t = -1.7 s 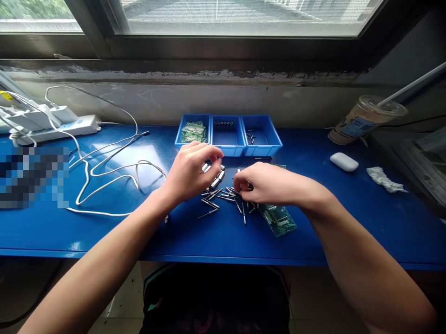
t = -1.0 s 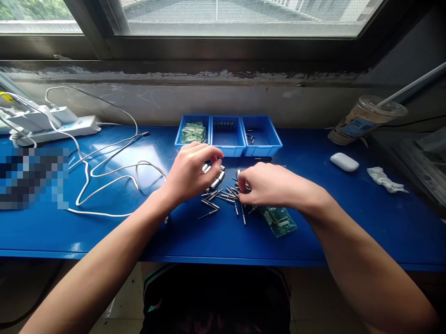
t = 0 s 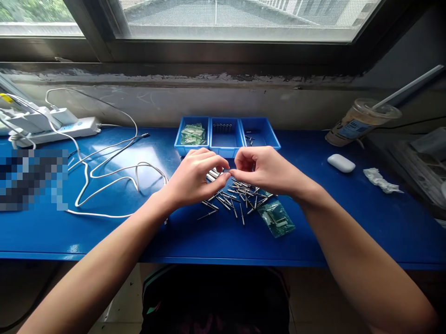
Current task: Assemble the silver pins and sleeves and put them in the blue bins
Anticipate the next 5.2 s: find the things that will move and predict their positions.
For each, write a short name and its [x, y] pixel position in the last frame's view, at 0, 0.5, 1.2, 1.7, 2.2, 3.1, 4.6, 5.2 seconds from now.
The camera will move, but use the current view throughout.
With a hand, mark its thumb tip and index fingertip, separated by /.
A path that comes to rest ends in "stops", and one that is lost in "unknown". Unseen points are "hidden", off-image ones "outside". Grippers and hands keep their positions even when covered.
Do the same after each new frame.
silver metal sleeve: [226, 172] [224, 165] [222, 162] [244, 165] [276, 151] hidden hidden [226, 149]
silver metal pin: [230, 172] [228, 162] [238, 159] [246, 156] [280, 139] hidden hidden hidden
left hand: [228, 174]/[227, 173] [226, 170]/[225, 172] [225, 164]/[215, 176] [224, 163]/[216, 172] [224, 164]/[216, 173] [217, 157]/[213, 164] [229, 171]/[222, 169] [227, 167]/[221, 154]
right hand: [231, 176]/[242, 175] [223, 169]/[238, 163] [226, 172]/[218, 160] [244, 156]/[239, 149] [273, 134]/[261, 134] [248, 158]/[251, 161] [218, 166]/[224, 163] [227, 150]/[225, 146]

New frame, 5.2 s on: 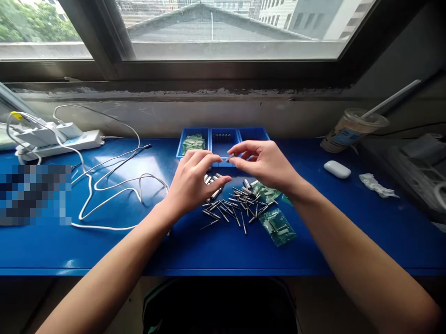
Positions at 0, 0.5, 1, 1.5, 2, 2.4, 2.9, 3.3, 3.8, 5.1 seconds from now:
small green plastic bag of parts: [266, 192] [266, 192] [266, 192] [266, 192] [266, 192] [266, 192] [266, 192] [260, 183] [263, 186] [257, 167]
left hand: [229, 177]/[222, 164] [226, 182]/[223, 165] [227, 183]/[223, 169] [226, 183]/[223, 169] [226, 183]/[222, 169] [226, 184]/[223, 169] [224, 183]/[222, 169] [226, 181]/[228, 167] [226, 178]/[227, 166] [234, 181]/[231, 166]
right hand: [228, 160]/[226, 156] [233, 142]/[233, 141] [233, 138]/[234, 134] [235, 138]/[234, 133] [236, 134]/[234, 132] [237, 134]/[234, 130] [239, 123]/[237, 124] [259, 193]/[254, 185] [259, 192]/[261, 184] [250, 169]/[256, 167]

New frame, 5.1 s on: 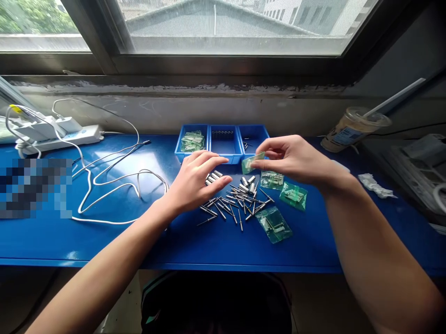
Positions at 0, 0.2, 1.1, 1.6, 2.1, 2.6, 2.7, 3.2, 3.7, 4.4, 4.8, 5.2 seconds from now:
small green plastic bag of parts: [253, 164] [224, 161] [223, 159] [222, 162] [217, 168] [217, 164] [218, 164] [222, 163] [221, 166] stops
left hand: [231, 178]/[229, 163] [231, 175]/[228, 164] [229, 170]/[220, 169] [226, 173]/[217, 175] [226, 181]/[216, 181] [231, 177]/[218, 177] [231, 175]/[219, 178] stops
right hand: [247, 166]/[254, 165] [220, 170]/[237, 165] [219, 180]/[220, 173] [217, 180]/[221, 177] [216, 185]/[223, 181] [219, 182]/[225, 180] [220, 181]/[225, 180] [219, 180]/[226, 179] [217, 183]/[225, 181] [218, 182]/[225, 181] [220, 183]/[226, 182] [221, 182]/[228, 183]

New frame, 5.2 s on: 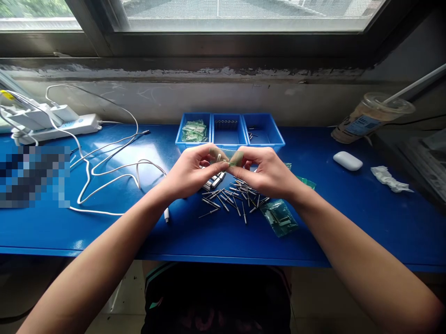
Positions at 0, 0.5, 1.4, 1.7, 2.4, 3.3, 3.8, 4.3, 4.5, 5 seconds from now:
left hand: [231, 166]/[224, 166] [228, 155]/[231, 145] [226, 158]/[221, 144] [230, 161]/[223, 141] [235, 163]/[226, 158] [236, 162]/[224, 162] [234, 160]/[223, 161] [234, 163]/[221, 162] [234, 163]/[221, 163] [229, 163]/[221, 164]
right hand: [224, 172]/[231, 174] [227, 159]/[232, 151] [229, 157]/[226, 154] [225, 160]/[229, 156] [225, 162]/[226, 156] [225, 162]/[226, 158] [225, 162]/[225, 157] [223, 164]/[221, 157] stops

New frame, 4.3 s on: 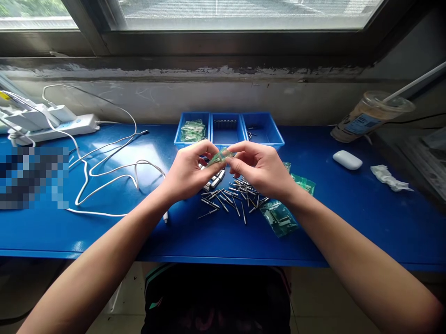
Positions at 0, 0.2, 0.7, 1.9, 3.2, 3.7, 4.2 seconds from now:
small green plastic bag of parts: [218, 157] [218, 156] [221, 159] [220, 153] [222, 154] [220, 151] [199, 136]
left hand: [233, 163]/[220, 162] [233, 163]/[220, 163] [229, 163]/[221, 165] [232, 158]/[222, 155] [224, 158]/[223, 156] [222, 157]/[222, 155] [194, 145]/[201, 126]
right hand: [222, 164]/[221, 157] [222, 166]/[220, 158] [220, 166]/[218, 158] [224, 162]/[221, 155] [224, 160]/[222, 155] [226, 160]/[224, 149] [231, 157]/[228, 153]

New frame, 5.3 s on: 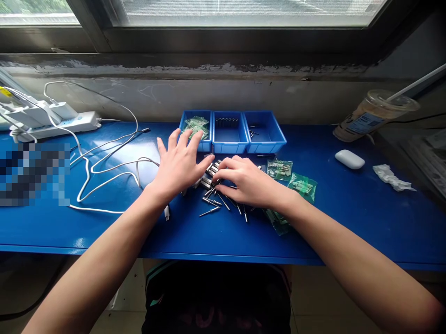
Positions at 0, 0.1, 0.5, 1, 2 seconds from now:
left hand: [210, 155]/[204, 132] [211, 155]/[207, 134] [216, 151]/[218, 141] [218, 152]/[221, 144] [215, 159]/[222, 147]
right hand: [217, 186]/[213, 183] [216, 185]/[214, 183] [215, 183]/[212, 182] [218, 180]/[217, 184] [235, 155]/[232, 155]

